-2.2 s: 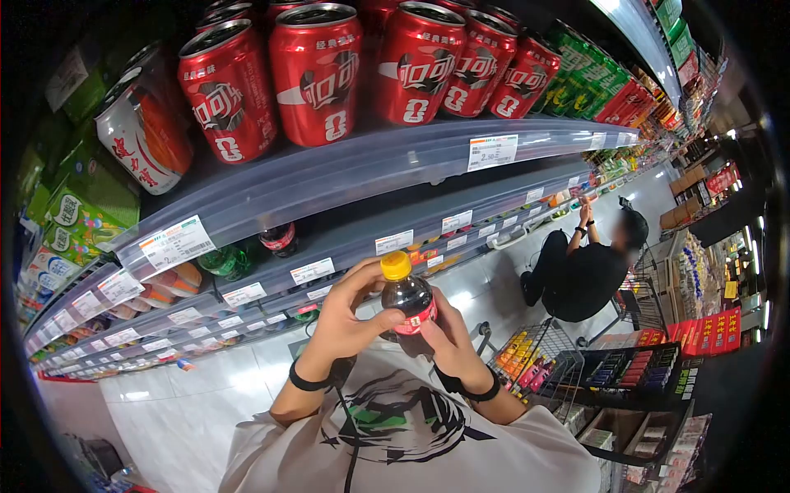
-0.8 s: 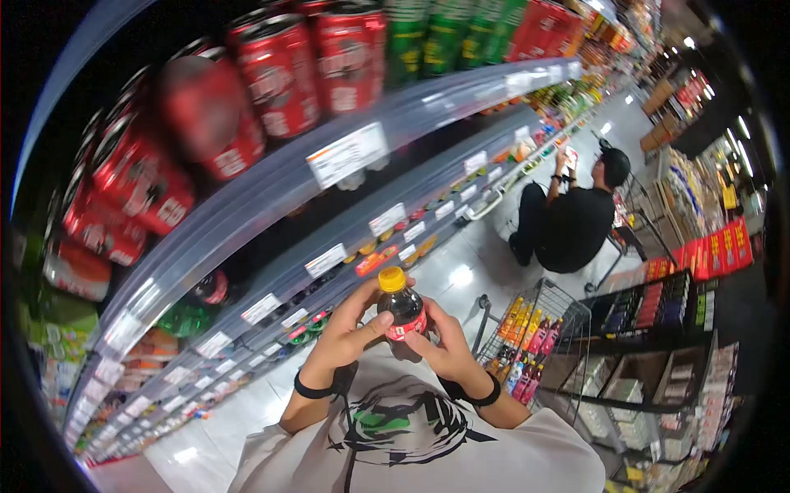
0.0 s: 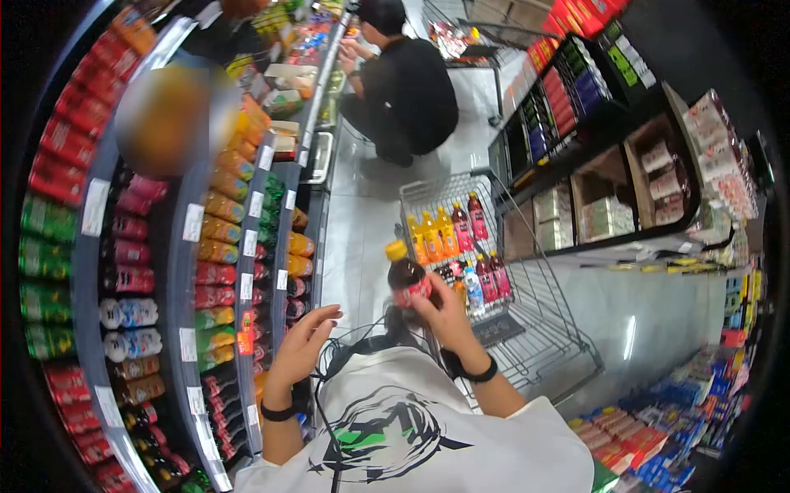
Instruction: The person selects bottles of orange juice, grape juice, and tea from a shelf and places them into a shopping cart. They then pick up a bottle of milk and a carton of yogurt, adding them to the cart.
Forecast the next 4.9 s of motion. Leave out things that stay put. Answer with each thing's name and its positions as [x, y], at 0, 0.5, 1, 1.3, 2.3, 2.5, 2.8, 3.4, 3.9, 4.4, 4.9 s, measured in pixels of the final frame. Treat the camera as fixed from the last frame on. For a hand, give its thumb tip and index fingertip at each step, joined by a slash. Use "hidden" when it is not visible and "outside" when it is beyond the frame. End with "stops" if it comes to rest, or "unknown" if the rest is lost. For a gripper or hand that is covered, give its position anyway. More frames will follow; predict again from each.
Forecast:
small cola bottle with yellow cap: [409, 281] [447, 286] [426, 295] [428, 296] hidden hidden hidden hidden [430, 301] stops
small cola bottle with yellow cap: [179, 468] [179, 468] [179, 468] [179, 468] [179, 468] [179, 468] [182, 470] [211, 461] [282, 415] [363, 384] [301, 420]
left hand: [329, 324]/[336, 310] [337, 320]/[340, 313] [339, 326]/[340, 322] [337, 331]/[339, 327] [248, 445]/[247, 432] [248, 468]/[248, 457] [248, 491]/[247, 481] [233, 471]/[232, 458] [268, 427]/[249, 398] [339, 384]/[333, 357] [270, 421]/[263, 407]
right hand: [411, 299]/[415, 274] [441, 285]/[452, 288] [427, 306]/[437, 300] [424, 307]/[426, 310] [214, 361]/[210, 359] [180, 442]/[170, 433] [188, 483]/[164, 466] [199, 468]/[183, 446] [258, 414]/[247, 398] [356, 349]/[333, 373] [287, 402]/[273, 395]

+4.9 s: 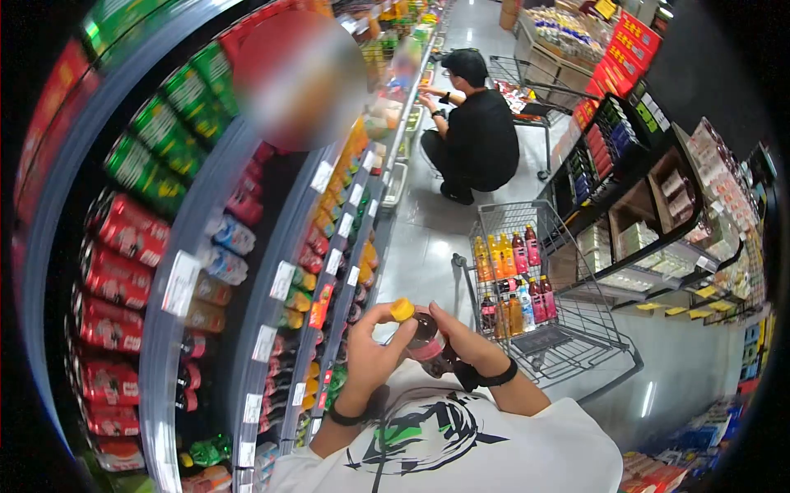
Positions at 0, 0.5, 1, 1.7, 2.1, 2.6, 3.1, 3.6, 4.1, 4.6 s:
small cola bottle with yellow cap: [425, 339] [359, 403] [349, 418] [418, 398] [523, 373] [581, 334] [578, 321] [571, 311] [544, 292] [553, 298]
left hand: [408, 322]/[404, 307] [347, 420]/[330, 380] [347, 435]/[323, 402] [407, 415]/[397, 378] [531, 385]/[535, 343] [597, 334]/[598, 303] [595, 301]/[595, 288] [587, 289]/[599, 272] [524, 255]/[526, 242] [491, 315]/[483, 315]
right hand: [427, 307]/[401, 313] [359, 364]/[332, 386] [354, 383]/[324, 393] [437, 355]/[392, 377] [551, 337]/[511, 357] [605, 306]/[582, 305] [602, 296]/[579, 290] [593, 288]/[569, 277] [554, 275]/[546, 285] [550, 303]/[563, 301]

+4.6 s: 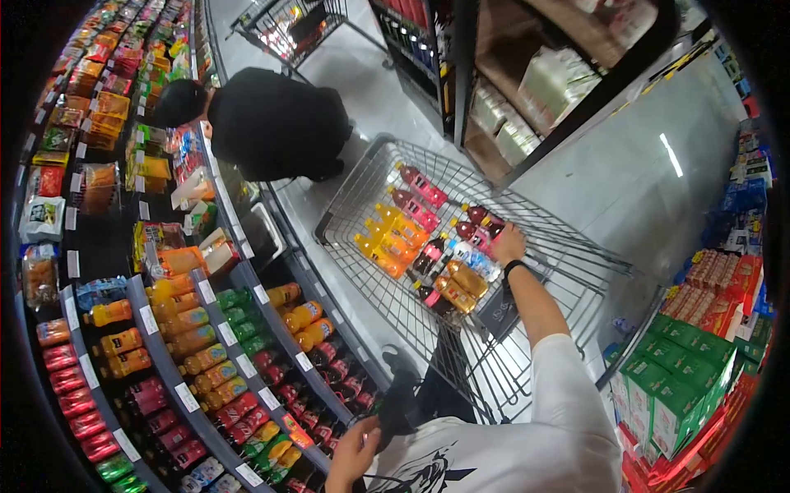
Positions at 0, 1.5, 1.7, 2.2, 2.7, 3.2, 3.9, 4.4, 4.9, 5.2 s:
left hand: [377, 433]/[375, 422] outside outside outside outside outside outside outside outside outside
right hand: [493, 242]/[507, 226] [477, 444]/[467, 424] [455, 471]/[447, 459] outside [450, 490]/[441, 487] outside outside outside outside outside

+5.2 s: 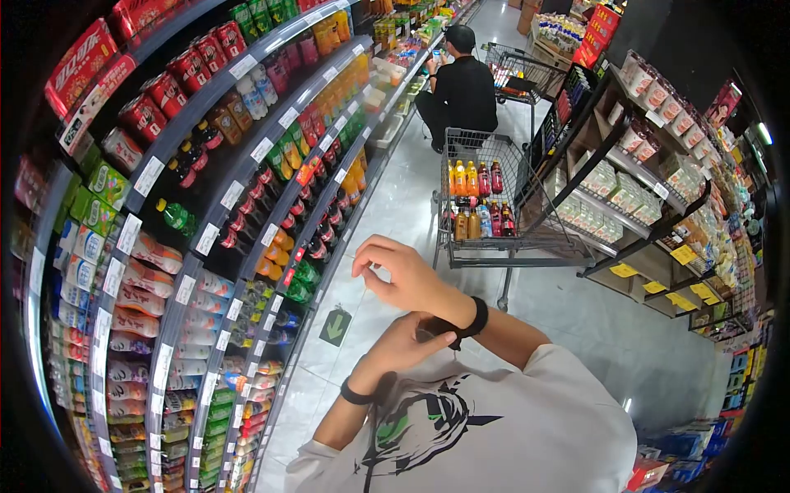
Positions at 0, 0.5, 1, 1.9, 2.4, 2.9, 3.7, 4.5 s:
metal wire shopping cart: [490, 207] [490, 207] [470, 206] [454, 206] [423, 213] [393, 246] [373, 290] [373, 290]
left hand: [450, 337]/[445, 318] [351, 337]/[346, 326] [325, 423]/[326, 418] [318, 401]/[321, 386] [276, 389]/[278, 379] [246, 411]/[252, 398] [241, 410]/[247, 404] [229, 432]/[239, 427]
right hand: [368, 272]/[361, 271] [469, 280]/[478, 253] [448, 268]/[474, 261] [415, 249]/[437, 247] [394, 256]/[413, 252] [358, 286]/[376, 284] [202, 304]/[199, 275] [152, 249]/[161, 217]

